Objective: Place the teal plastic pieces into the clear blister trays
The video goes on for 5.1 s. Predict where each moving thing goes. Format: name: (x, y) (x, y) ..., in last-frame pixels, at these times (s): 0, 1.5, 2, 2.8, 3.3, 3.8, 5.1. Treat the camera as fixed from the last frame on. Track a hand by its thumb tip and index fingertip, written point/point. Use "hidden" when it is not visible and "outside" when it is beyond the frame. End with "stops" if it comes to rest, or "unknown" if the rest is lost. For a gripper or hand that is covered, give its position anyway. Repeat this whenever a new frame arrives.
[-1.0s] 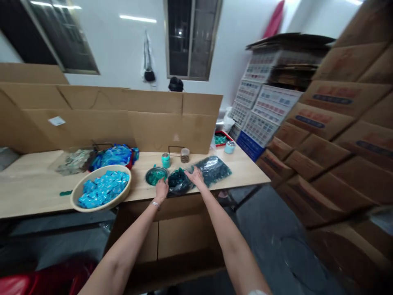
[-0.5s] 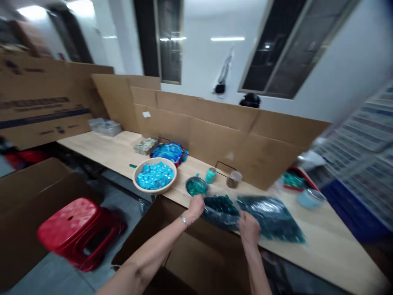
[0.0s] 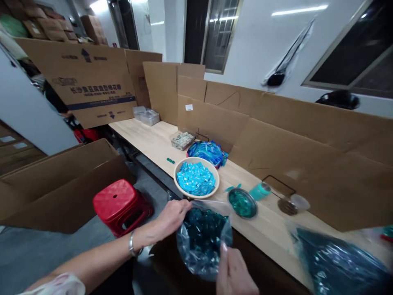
open clear bag of teal pieces: (204, 238) (137, 122) (160, 110) (164, 115) (161, 121) (159, 122) (165, 126)
left hand: (191, 203)/(191, 214) (133, 112)/(135, 117) (157, 107)/(159, 111) (164, 120)/(164, 116) (161, 122)/(162, 124) (160, 124)/(161, 125) (168, 117)/(169, 118)
right hand: (210, 239)/(206, 243) (150, 121)/(147, 127) (169, 112)/(168, 117) (164, 122)/(165, 120) (165, 123)/(165, 125) (167, 127)/(168, 129) (155, 149)/(154, 148)

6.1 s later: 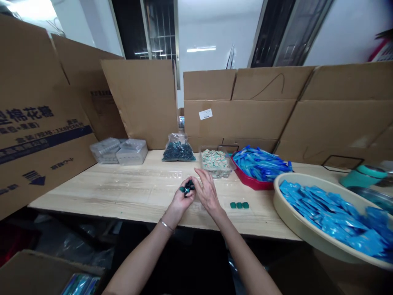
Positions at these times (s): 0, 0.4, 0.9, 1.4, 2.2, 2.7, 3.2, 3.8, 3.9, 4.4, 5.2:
handful of teal plastic pieces: (187, 188) (160, 191) (146, 195) (150, 196) (150, 180) (159, 154) (161, 157) (164, 159) (163, 157) (156, 159) (162, 150)
left hand: (190, 180)/(190, 178) (161, 182)/(162, 180) (150, 186)/(151, 184) (152, 187)/(154, 184) (152, 172)/(153, 170) (163, 151)/(161, 151) unknown
right hand: (194, 176)/(194, 167) (182, 141)/(178, 133) (179, 144)/(178, 145) (178, 144)/(185, 140) (184, 147)/(183, 149) (189, 148)/(187, 151) (184, 146)/(183, 149) (185, 153)/(182, 154) (186, 152)/(183, 154) (185, 146)/(184, 149) (184, 152)/(184, 151)

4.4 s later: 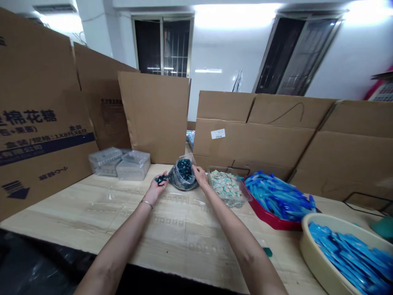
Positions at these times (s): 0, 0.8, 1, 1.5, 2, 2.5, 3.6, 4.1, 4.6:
handful of teal plastic pieces: (161, 179) (169, 168) (168, 170) (167, 174) (163, 184) (183, 210) (232, 245) (221, 239) (215, 252)
small teal plastic piece: hidden hidden hidden hidden hidden hidden (244, 235) (230, 227) (225, 240)
left hand: (164, 176)/(166, 171) (172, 166)/(177, 163) (173, 168)/(177, 165) (170, 168)/(172, 167) (165, 177)/(167, 176) (185, 204)/(187, 198) (241, 232)/(240, 231) (229, 225)/(229, 226) (223, 236)/(223, 238)
right hand: (195, 166)/(193, 169) (194, 173)/(192, 172) (189, 169)/(192, 163) (190, 167)/(189, 163) (194, 164)/(195, 161) (192, 210)/(191, 205) (242, 227)/(240, 224) (233, 227)/(231, 222) (227, 239)/(225, 236)

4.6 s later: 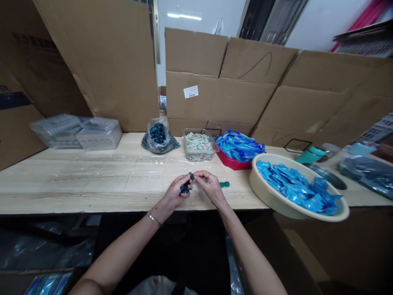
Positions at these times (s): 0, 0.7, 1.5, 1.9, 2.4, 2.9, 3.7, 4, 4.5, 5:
handful of teal plastic pieces: (185, 188) (179, 188) (173, 187) (181, 193) (179, 192) (177, 190) (174, 188) (171, 184) (174, 185) (175, 187)
small teal plastic piece: (192, 176) (186, 173) (182, 175) (191, 181) (221, 163) (219, 164) (213, 165) stops
left hand: (191, 175)/(192, 178) (187, 176)/(189, 179) (182, 177)/(181, 182) (192, 182)/(193, 186) (189, 181)/(193, 181) (186, 182)/(189, 181) (179, 177)/(181, 177) (175, 171)/(178, 172) (180, 172)/(181, 175) (181, 175)/(182, 178)
right hand: (194, 177)/(194, 176) (190, 176)/(188, 178) (187, 175)/(185, 169) (196, 184)/(192, 179) (220, 164)/(219, 164) (217, 164)/(217, 164) (167, 190)/(162, 182) (179, 174)/(178, 168) (185, 174)/(187, 171) (185, 176)/(186, 174)

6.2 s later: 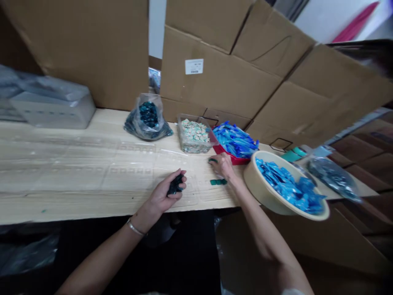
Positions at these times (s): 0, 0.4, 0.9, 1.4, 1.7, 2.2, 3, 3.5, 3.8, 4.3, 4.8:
handful of teal plastic pieces: (176, 184) (168, 181) (166, 184) (167, 184) (167, 183) (166, 183) (167, 185) (168, 184) (165, 178) (159, 177) (163, 179)
small teal plastic piece: hidden hidden (179, 167) (180, 167) (178, 168) (178, 169) (210, 161) (207, 161) (206, 161) stops
small teal plastic piece: hidden hidden hidden hidden hidden hidden hidden hidden hidden (164, 171) (178, 166)
left hand: (181, 173)/(183, 174) (169, 167)/(173, 169) (174, 168)/(176, 168) (177, 169)/(178, 170) (178, 170)/(177, 170) (176, 171)/(177, 170) (179, 171)/(180, 172) (177, 169)/(181, 170) (167, 165)/(171, 167) (158, 161)/(165, 164) (173, 169)/(175, 167)
right hand: (209, 162)/(208, 160) (174, 186)/(167, 182) (181, 169)/(181, 162) (183, 166)/(181, 168) (181, 169)/(179, 170) (181, 169)/(179, 169) (212, 162)/(209, 161) unknown

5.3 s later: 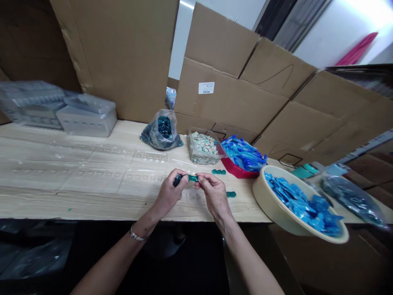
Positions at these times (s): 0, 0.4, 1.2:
handful of teal plastic pieces: (177, 180) (175, 180) (167, 176)
small teal plastic piece: (195, 179) (190, 176) (206, 178)
left hand: (186, 175)/(185, 177) (184, 176)/(185, 174) (176, 172)/(175, 170)
right hand: (201, 176)/(200, 174) (194, 180)/(192, 170) (210, 183)/(209, 177)

